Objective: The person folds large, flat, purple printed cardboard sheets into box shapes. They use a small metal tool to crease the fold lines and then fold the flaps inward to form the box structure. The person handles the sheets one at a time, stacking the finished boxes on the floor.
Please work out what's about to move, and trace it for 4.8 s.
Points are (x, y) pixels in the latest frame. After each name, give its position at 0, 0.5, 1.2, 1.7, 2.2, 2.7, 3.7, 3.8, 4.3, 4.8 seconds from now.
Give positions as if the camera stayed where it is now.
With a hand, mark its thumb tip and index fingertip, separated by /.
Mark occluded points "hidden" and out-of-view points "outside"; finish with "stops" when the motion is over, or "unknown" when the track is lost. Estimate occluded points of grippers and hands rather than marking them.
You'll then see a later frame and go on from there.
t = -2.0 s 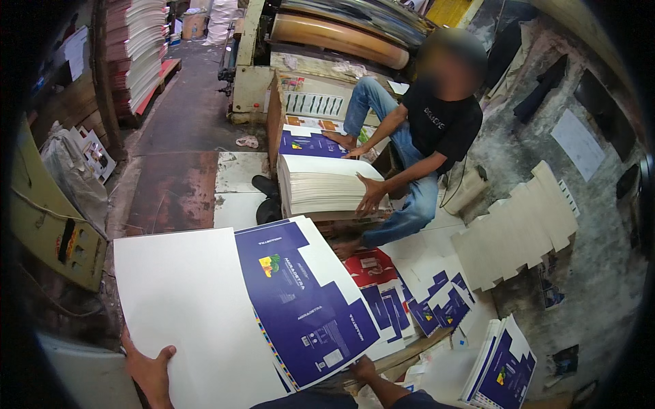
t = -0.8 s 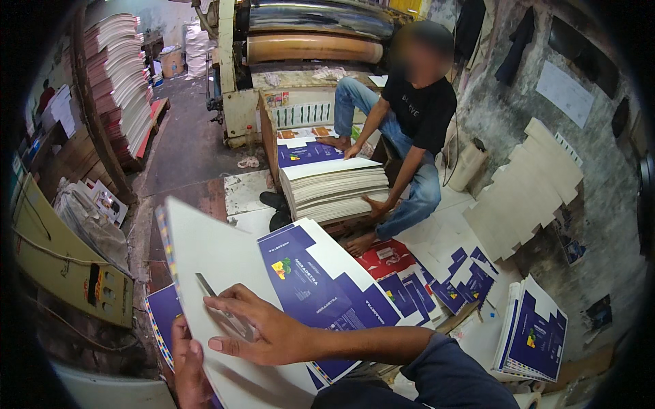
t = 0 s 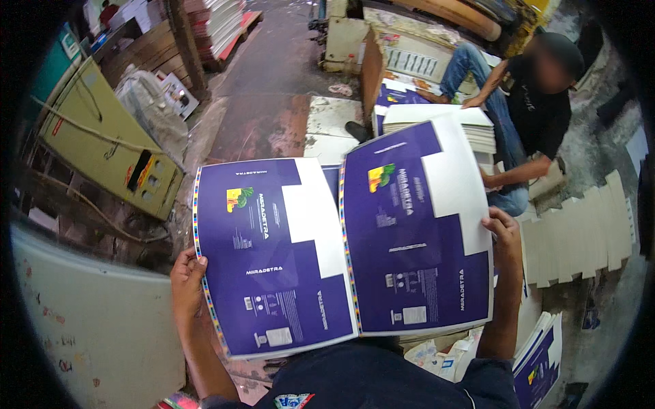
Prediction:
purple printed cardboard sheet: (414, 230) (409, 239) (400, 245) (401, 235) (418, 239) (414, 242) (438, 235) (449, 251) (413, 264) (485, 233)
purple printed cardboard sheet: (274, 256) (274, 255) (275, 258) (271, 253) (223, 264) (217, 258) (278, 253) (341, 264) (365, 263) (355, 275)
left hand: (205, 260)/(203, 250) (212, 265)/(209, 258) (201, 267)/(200, 261) (206, 252)/(210, 248) (159, 265)/(164, 257) (154, 259)/(158, 250) (333, 268)/(337, 255) (336, 249)/(347, 236) (320, 219)/(352, 202) (343, 240)/(353, 210)
right hand: (483, 221)/(478, 215) (474, 231)/(468, 226) (469, 229)/(463, 228) (456, 203)/(452, 210) (466, 215)/(461, 221) (464, 216)/(458, 218) (438, 173)/(428, 157) (440, 184)/(449, 182) (409, 252)/(413, 258) (498, 236)/(498, 241)

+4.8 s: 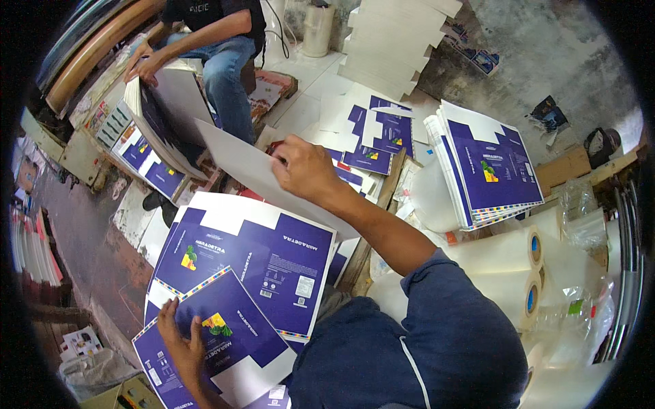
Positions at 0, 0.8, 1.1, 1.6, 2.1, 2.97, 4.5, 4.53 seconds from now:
purple printed cardboard sheet: (261, 176) (184, 325) (189, 326) (170, 335) (149, 337) (189, 324) (200, 326) (199, 327)
purple printed cardboard sheet: (215, 348) (162, 399) stops
small flat metal blade: hidden (240, 245) (247, 228) (238, 237) (230, 243) (234, 278) (233, 374) (233, 374)
left hand: (196, 321)/(174, 300) (183, 386)/(173, 382) (186, 388)/(176, 383) (192, 389)/(182, 387) (189, 387)/(180, 384) outside/(191, 381) (228, 371)/(220, 364) (227, 371)/(220, 364)
right hand: (274, 162)/(282, 162) (242, 262)/(234, 242) (248, 242)/(242, 227) (241, 251)/(232, 237) (227, 255)/(222, 235) (255, 276)/(239, 284) (248, 371)/(234, 370) (248, 371)/(234, 371)

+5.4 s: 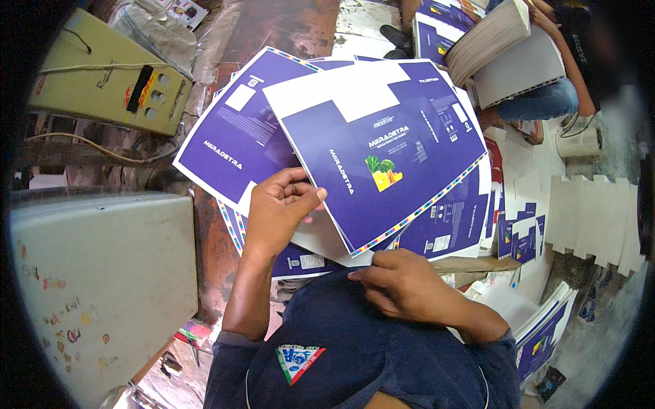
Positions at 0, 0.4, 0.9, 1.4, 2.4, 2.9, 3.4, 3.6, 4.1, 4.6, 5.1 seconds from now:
purple printed cardboard sheet: (377, 146) (382, 148) (379, 150) (380, 156) (384, 152) (382, 152) (383, 150) (383, 150) (385, 152) stops
small flat metal blade: (375, 219) (387, 220) (390, 228) (366, 194) (306, 192) (329, 187) (346, 184) (341, 189) (338, 202) stops
left hand: (323, 191)/(314, 175) (331, 196)/(322, 177) (317, 182)/(309, 161) (287, 162)/(276, 147) (293, 178)/(280, 162) (290, 175)/(278, 156) (296, 178)/(276, 152) (300, 187)/(277, 154) (292, 179)/(269, 157) (303, 190)/(295, 200) (243, 120)/(242, 132)
right hand: (376, 288)/(362, 273) (388, 251)/(383, 233) (389, 251)/(387, 243) (391, 218)/(376, 204) (327, 210)/(316, 194) (353, 254)/(343, 243) (337, 238)/(344, 194) (339, 239)/(340, 202) (342, 240)/(340, 213) (340, 239)/(338, 214) (340, 242)/(337, 218)

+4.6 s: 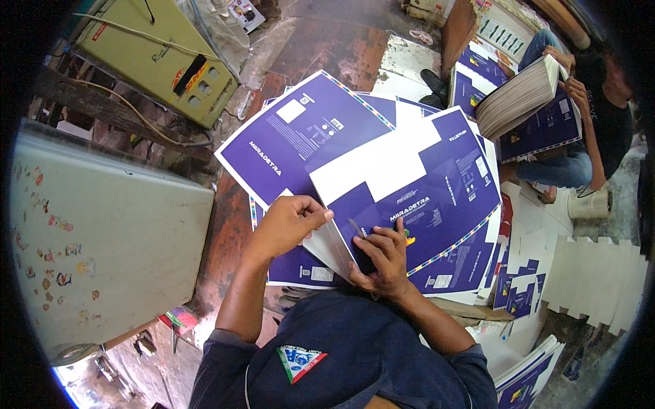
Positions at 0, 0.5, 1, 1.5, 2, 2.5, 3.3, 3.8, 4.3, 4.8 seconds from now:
purple printed cardboard sheet: (409, 194) (410, 198) (404, 184) (403, 158) (537, 271) (525, 396) (522, 386) stops
purple printed cardboard sheet: (302, 138) (302, 138) (302, 138) (302, 138) (302, 138) (354, 182) (348, 181) (345, 147) (383, 134) (386, 164)
small flat metal blade: (358, 230) (357, 234) (445, 241) (514, 244) hidden hidden hidden hidden hidden hidden
left hand: (332, 213)/(322, 220) (292, 139)/(288, 148) (319, 193)/(313, 180) (307, 160)/(303, 152) (399, 219)/(403, 184) (404, 215)/(414, 187) (269, 173)/(239, 157) (241, 154)/(229, 134) (280, 149)/(283, 120) (331, 189)/(324, 169)
right hand: (354, 263)/(357, 241) (353, 265)/(355, 244) (345, 264)/(355, 236) (502, 237)/(504, 232) (558, 291)/(555, 286) outside (572, 276)/(584, 269) (460, 159)/(463, 142) (475, 144)/(466, 143) (471, 183)/(468, 175)

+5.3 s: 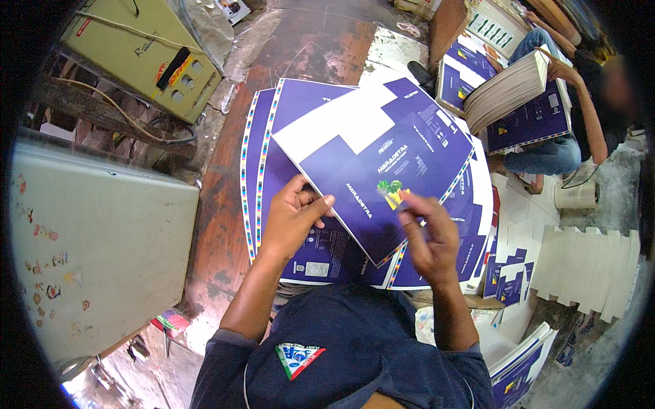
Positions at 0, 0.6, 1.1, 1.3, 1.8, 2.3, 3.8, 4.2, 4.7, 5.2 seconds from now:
small flat metal blade: (389, 197) (345, 216) (341, 219) (343, 222) (364, 225) (381, 227) (293, 207) (321, 228) (349, 196) (344, 214)
left hand: (332, 197)/(326, 178) (332, 199)/(326, 183) (332, 199)/(326, 183) (333, 199)/(326, 184) (332, 198)/(324, 181) (331, 199)/(324, 181) (284, 195)/(277, 169) (285, 194)/(276, 167) (283, 189)/(273, 164) (289, 197)/(273, 172)
right hand: (406, 215)/(407, 199) (365, 236)/(358, 217) (360, 238)/(352, 221) (360, 241)/(352, 224) (402, 296)/(395, 287) (379, 260)/(381, 237) (316, 223)/(303, 206) (340, 243)/(332, 232) (356, 241)/(350, 213) (356, 246)/(348, 224)

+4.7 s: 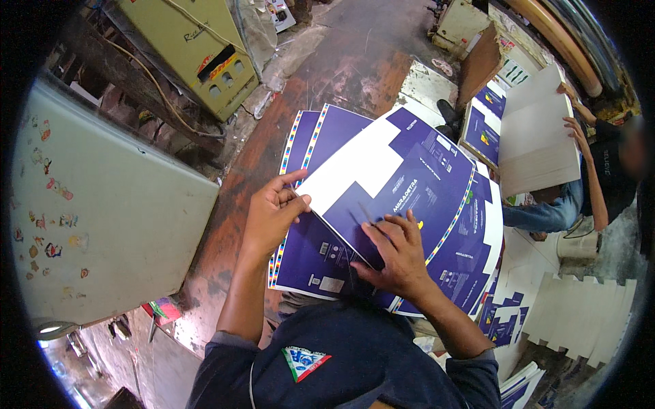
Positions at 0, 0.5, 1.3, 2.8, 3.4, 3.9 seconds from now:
small flat metal blade: (367, 216) (360, 232) (359, 241) (382, 261) (380, 264) hidden
left hand: (310, 199)/(304, 175) (314, 207)/(302, 183) (235, 178)/(231, 170) (374, 249)/(371, 244) stops
right hand: (367, 258)/(366, 231) (366, 263)/(363, 242) (365, 271)/(362, 253) (392, 280)/(394, 264) (388, 284)/(389, 269) (391, 311)/(387, 297)

